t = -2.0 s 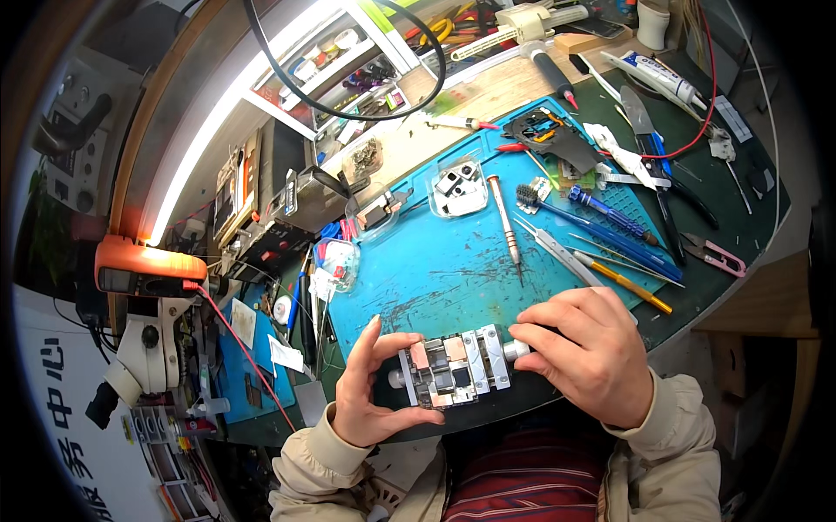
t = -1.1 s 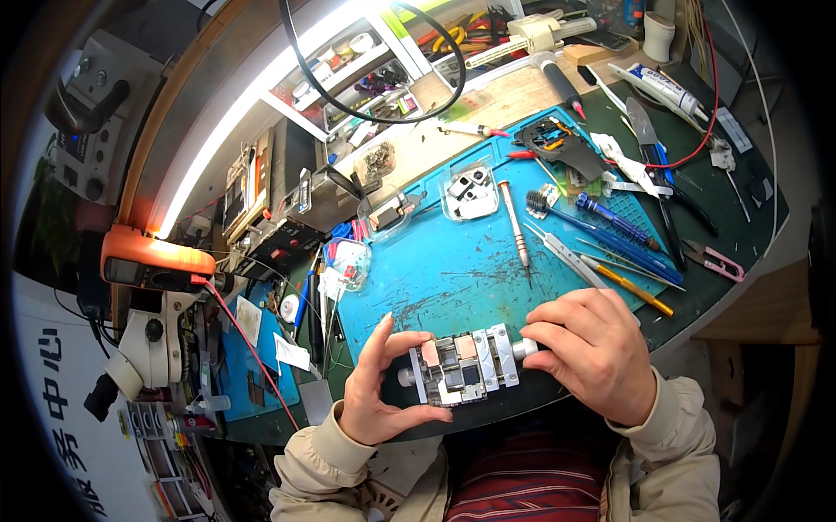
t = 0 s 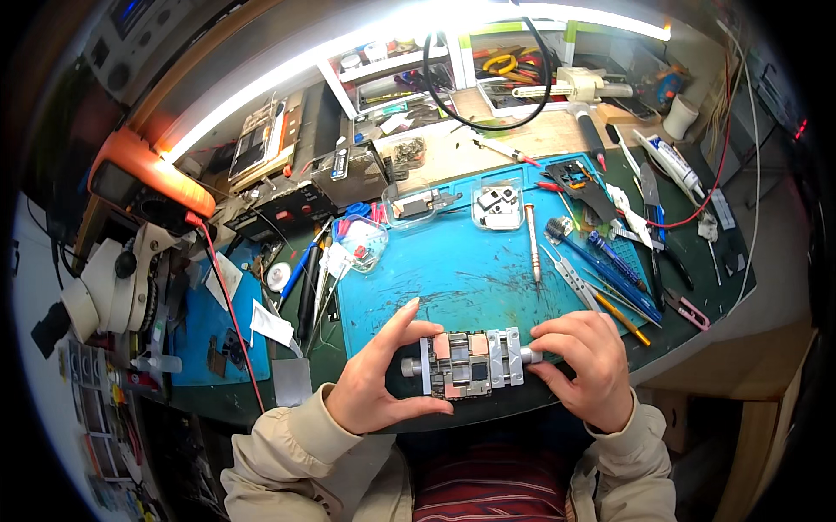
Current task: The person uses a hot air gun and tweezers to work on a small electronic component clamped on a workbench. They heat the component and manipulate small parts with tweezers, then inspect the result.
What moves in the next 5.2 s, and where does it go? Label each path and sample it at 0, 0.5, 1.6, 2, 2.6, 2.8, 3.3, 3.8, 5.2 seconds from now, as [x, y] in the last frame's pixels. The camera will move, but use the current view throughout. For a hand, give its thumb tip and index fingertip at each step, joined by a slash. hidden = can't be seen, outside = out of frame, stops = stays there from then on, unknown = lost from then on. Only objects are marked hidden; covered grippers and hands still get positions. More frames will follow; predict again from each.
left hand: [448, 413]/[416, 299] [452, 411]/[424, 300] [479, 400]/[469, 304] unknown

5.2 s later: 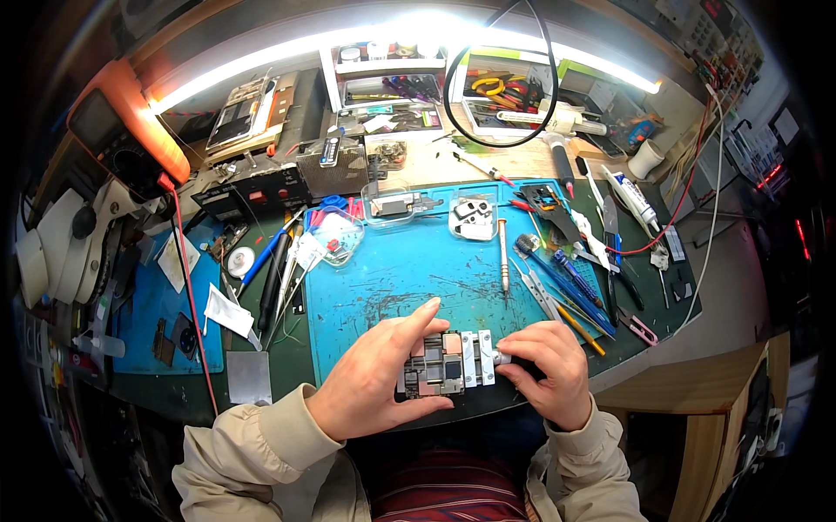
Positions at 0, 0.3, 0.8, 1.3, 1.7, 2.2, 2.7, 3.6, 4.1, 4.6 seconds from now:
silver clamp fixture with circuit board: [445, 361] [442, 362] [449, 364] [457, 387] [453, 392] [451, 393] [450, 394] [447, 395] [446, 398] [422, 403]
left hand: [442, 408]/[439, 300] [413, 402]/[409, 301] [407, 388]/[405, 329] [428, 431]/[402, 348] [429, 439]/[402, 357] [429, 443]/[397, 361] [431, 443]/[394, 364] [424, 440]/[390, 364] [419, 450]/[385, 361] [415, 447]/[368, 333]
right hand: [501, 367]/[505, 349] [491, 389]/[494, 330] [500, 376]/[482, 338] [510, 383]/[479, 353] [509, 392]/[477, 353] [508, 391]/[474, 353] [508, 386]/[469, 356] [504, 390]/[466, 363] [503, 401]/[470, 363] [465, 439]/[443, 366]

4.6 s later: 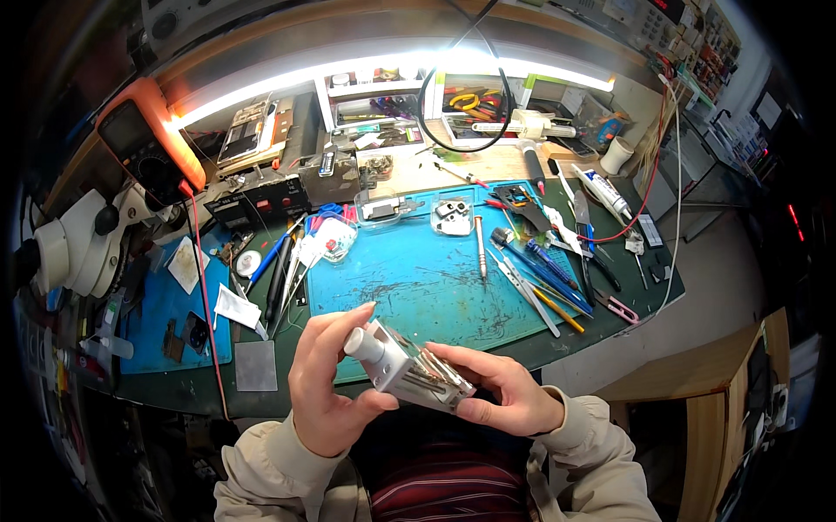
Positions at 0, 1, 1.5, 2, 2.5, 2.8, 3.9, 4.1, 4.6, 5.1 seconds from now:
left hand: [406, 403]/[363, 307] [372, 378]/[350, 349] [372, 376]/[348, 348] [375, 375]/[353, 344] [376, 375]/[357, 342] [379, 375]/[361, 348] [385, 395]/[378, 334] [390, 398]/[378, 334] [400, 421]/[374, 341] [398, 410]/[375, 337]
right hand: [455, 408]/[432, 344] [480, 384]/[438, 339] [478, 382]/[436, 338] [477, 379]/[437, 338] [478, 382]/[440, 339] [484, 379]/[442, 339] [467, 384]/[463, 329] [467, 385]/[464, 327] [464, 389]/[467, 323] [464, 392]/[465, 321]

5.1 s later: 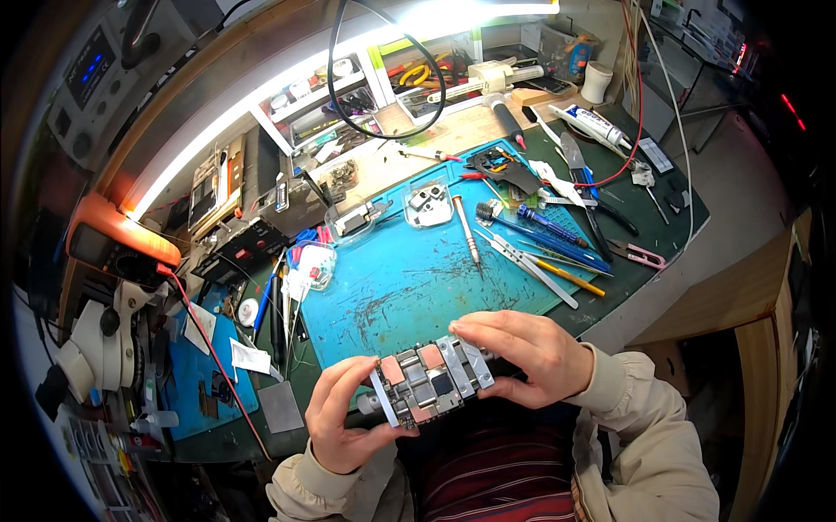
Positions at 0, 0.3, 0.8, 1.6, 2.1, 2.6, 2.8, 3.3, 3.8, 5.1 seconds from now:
silver clamp fixture with circuit board: [430, 381] [429, 355] [430, 355] [431, 355] [430, 355] [427, 355] [425, 354] [426, 355] [431, 353] [439, 351]
left hand: [419, 423]/[373, 359] [406, 395]/[379, 336] [406, 396]/[381, 335] [417, 403]/[382, 334] [417, 404]/[382, 334] [415, 406]/[381, 334] [417, 407]/[380, 331] [422, 402]/[392, 324] [431, 393]/[407, 323] [444, 388]/[409, 313]
right hand: [480, 394]/[458, 324] [479, 369]/[455, 310] [491, 349]/[484, 320] [488, 346]/[483, 318] [488, 347]/[486, 319] [487, 350]/[483, 318] [487, 348]/[482, 318] [487, 346]/[484, 321] [486, 347]/[483, 316] [492, 344]/[486, 312]

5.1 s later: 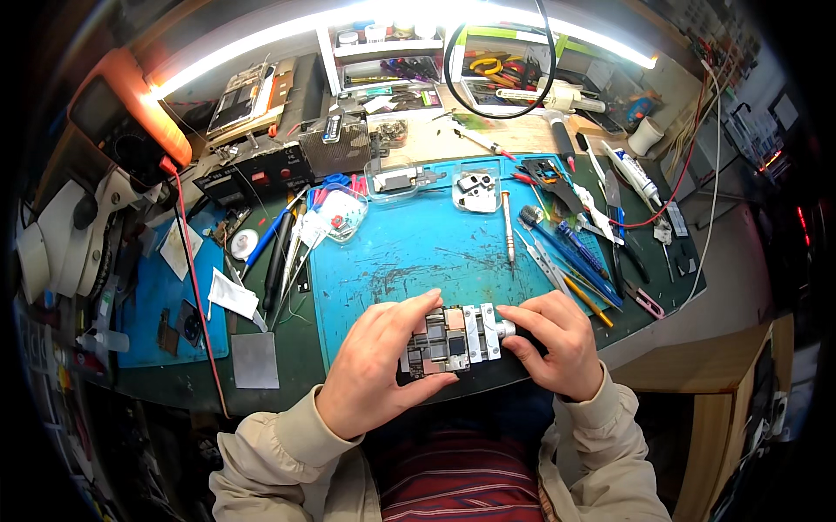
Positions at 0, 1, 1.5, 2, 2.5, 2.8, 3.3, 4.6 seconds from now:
silver clamp fixture with circuit board: [449, 339] [450, 339] [445, 339] [443, 340] [442, 336] [433, 327] [436, 327] [425, 326]
left hand: [445, 378]/[441, 292] [437, 384]/[461, 329] [430, 384]/[449, 326] [381, 381]/[374, 298] [395, 377]/[393, 281] [393, 377]/[383, 275] [340, 325]/[354, 318] [374, 371]/[362, 272]
right hand: [502, 345]/[506, 312] [500, 348]/[504, 313] [499, 348]/[504, 312] [510, 335]/[516, 307] [552, 312]/[549, 284] [556, 317]/[550, 285] [558, 309]/[559, 294] [564, 315]/[566, 290]

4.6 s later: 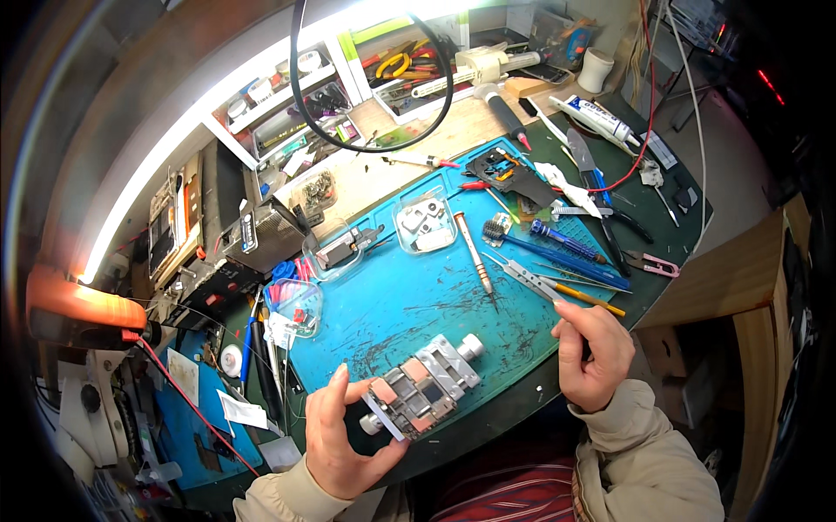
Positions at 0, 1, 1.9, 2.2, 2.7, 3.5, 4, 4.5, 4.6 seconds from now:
silver clamp fixture with circuit board: [421, 389] [426, 369] stops
slim silver craft knife: [541, 286] [541, 286] [541, 286] [541, 286] [541, 286] [541, 286] [541, 286] [580, 296] [572, 317]
left hand: [394, 434]/[338, 365] [403, 481]/[397, 474] [248, 377]/[246, 378] [216, 387]/[213, 382] [424, 434]/[440, 420] unknown
right hand: [566, 324]/[559, 302] [549, 292]/[550, 278] [562, 276]/[557, 267] [570, 275]/[562, 264] [530, 410]/[501, 386] [585, 323]/[574, 304] [574, 343]/[566, 327] [584, 327]/[573, 316] [578, 329]/[566, 320]

